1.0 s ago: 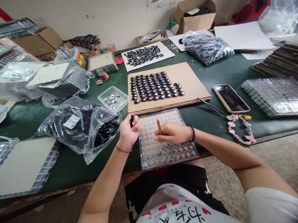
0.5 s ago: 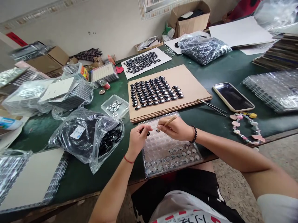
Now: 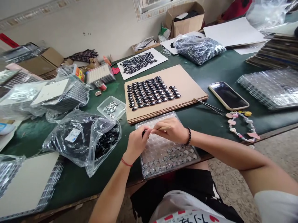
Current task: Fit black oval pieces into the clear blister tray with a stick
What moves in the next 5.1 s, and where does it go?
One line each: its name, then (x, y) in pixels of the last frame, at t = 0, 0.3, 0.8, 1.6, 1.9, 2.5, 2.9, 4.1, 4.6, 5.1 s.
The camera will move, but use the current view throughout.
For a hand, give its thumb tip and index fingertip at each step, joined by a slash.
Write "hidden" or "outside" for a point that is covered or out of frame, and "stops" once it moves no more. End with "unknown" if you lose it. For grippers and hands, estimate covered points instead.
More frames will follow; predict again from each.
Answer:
wooden stick: (161, 129) (163, 127) (167, 120) (173, 114) (173, 118) (167, 128) (169, 130) (166, 133) (167, 124) (157, 116)
small silver rhinestone: (150, 129) (148, 127) (147, 125) (151, 123) (151, 122) (150, 130) (150, 130) hidden hidden hidden
left hand: (150, 130)/(150, 133) (141, 123)/(141, 129) (148, 127)/(149, 125) (99, 114)/(101, 114) (143, 125)/(142, 126) (154, 133)/(152, 127) (155, 134)/(153, 128) (153, 131)/(152, 127) (155, 132)/(154, 129) (154, 132)/(155, 129)
right hand: (153, 132)/(157, 132) (155, 128)/(155, 129) (159, 123)/(156, 125) (165, 114)/(161, 120) (163, 119)/(160, 123) (158, 130)/(157, 132) (159, 131)/(158, 134) (157, 133)/(155, 135) (157, 126)/(158, 129) (155, 124)/(158, 128)

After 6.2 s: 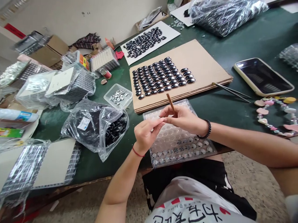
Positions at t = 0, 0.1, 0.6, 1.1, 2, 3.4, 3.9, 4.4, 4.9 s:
wooden stick: (172, 105) (172, 106) (179, 93) (189, 48) (195, 31) (171, 112) (177, 105) stops
black oval piece: (161, 115) (161, 114) (164, 109) (182, 60) (179, 67) stops
black oval piece: hidden hidden hidden (134, 110) (131, 106) (149, 121) (143, 121) (149, 123) (149, 123)
left hand: (162, 125)/(164, 121) (161, 125)/(164, 121) (134, 111)/(136, 111) (134, 111)/(134, 105) (132, 110)/(133, 105) (158, 119)/(159, 120) (150, 115)/(154, 115) (157, 119)/(159, 115) (157, 118)/(160, 113)
right hand: (161, 120)/(161, 118) (161, 121)/(162, 118) (167, 108)/(168, 107) (186, 61)/(184, 59) (187, 48)/(182, 57) (162, 116)/(163, 118) (166, 108)/(165, 113) (168, 106)/(166, 112) (169, 106)/(166, 111)

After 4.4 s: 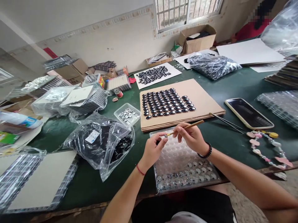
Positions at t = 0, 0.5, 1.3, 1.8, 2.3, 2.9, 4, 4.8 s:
wooden stick: (185, 128) (187, 128) (193, 127) (189, 132) (181, 138) (179, 143) (170, 127) (173, 124)
black oval piece: (158, 141) (159, 141) (161, 138) (162, 136) (164, 138) (162, 137) (166, 140) (166, 134)
small silver rhinestone: (166, 136) (166, 135) (168, 130) (167, 133) (167, 136) hidden hidden hidden
left hand: (167, 138)/(168, 135) (167, 137)/(168, 132) (143, 123)/(146, 124) (169, 138)/(167, 135) (170, 140)/(169, 135) (168, 138)/(169, 137) (171, 142)/(171, 137) (163, 138)/(164, 136)
right hand: (179, 127)/(175, 132) (179, 127)/(176, 132) (185, 125)/(180, 128) (179, 132)/(175, 135) (173, 138)/(171, 140) (169, 141)/(168, 143) (168, 138)/(165, 135) (167, 135)/(167, 133)

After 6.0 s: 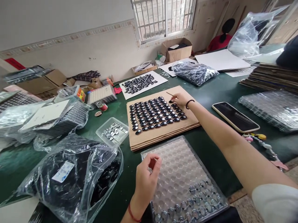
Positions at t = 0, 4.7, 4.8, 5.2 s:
wooden stick: (172, 95) (195, 98) (187, 116) (175, 141)
small silver rhinestone: hidden hidden (155, 133) (155, 157)
right hand: (172, 100)/(171, 101) (168, 107)/(167, 114) (168, 124)/(167, 129) (168, 142)/(168, 145)

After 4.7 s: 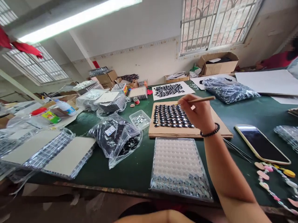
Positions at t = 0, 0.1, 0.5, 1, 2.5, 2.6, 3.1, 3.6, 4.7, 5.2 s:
wooden stick: (196, 101) (190, 110) (181, 131) (182, 135) (182, 133) (181, 134) (180, 137) (180, 138) (186, 135) (185, 137)
handful of black oval pieces: hidden hidden hidden hidden hidden hidden hidden (135, 137) (155, 146) hidden
small silver rhinestone: hidden (169, 115) (165, 137) (163, 137) (167, 139) (167, 140) (165, 144) (166, 145) (169, 139) (168, 140)
right hand: (180, 102)/(179, 107) (177, 111)/(177, 116) (176, 129)/(176, 133) (177, 134)/(173, 137) (178, 130)/(175, 136) (177, 131)/(175, 137) (176, 135)/(174, 142) (174, 136)/(173, 142) (180, 132)/(177, 139) (179, 134)/(176, 140)

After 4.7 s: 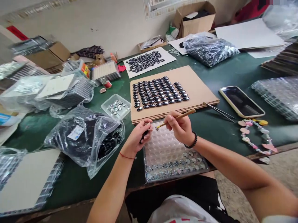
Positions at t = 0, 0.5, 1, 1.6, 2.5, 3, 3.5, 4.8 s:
wooden stick: (177, 118) (176, 121) (175, 123) (173, 124) (168, 126) (162, 128) (163, 111) (176, 69)
black oval piece: (146, 132) (147, 130) (152, 130) (152, 127) (153, 129) (151, 129) (152, 126) (175, 77)
handful of black oval pieces: (142, 139) hidden hidden (147, 130) hidden hidden hidden (137, 140)
left hand: (151, 124)/(152, 123) (155, 127)/(154, 129) (160, 131)/(157, 131) (156, 128)/(157, 126) (160, 131)/(159, 126) (158, 130)/(159, 127) (158, 128)/(157, 123) (142, 125)/(142, 119)
right hand: (169, 116)/(167, 125) (168, 119)/(166, 125) (163, 123)/(162, 128) (164, 124)/(163, 129) (159, 127)/(160, 131) (156, 130)/(159, 133) (158, 118)/(160, 119) (177, 76)/(175, 76)

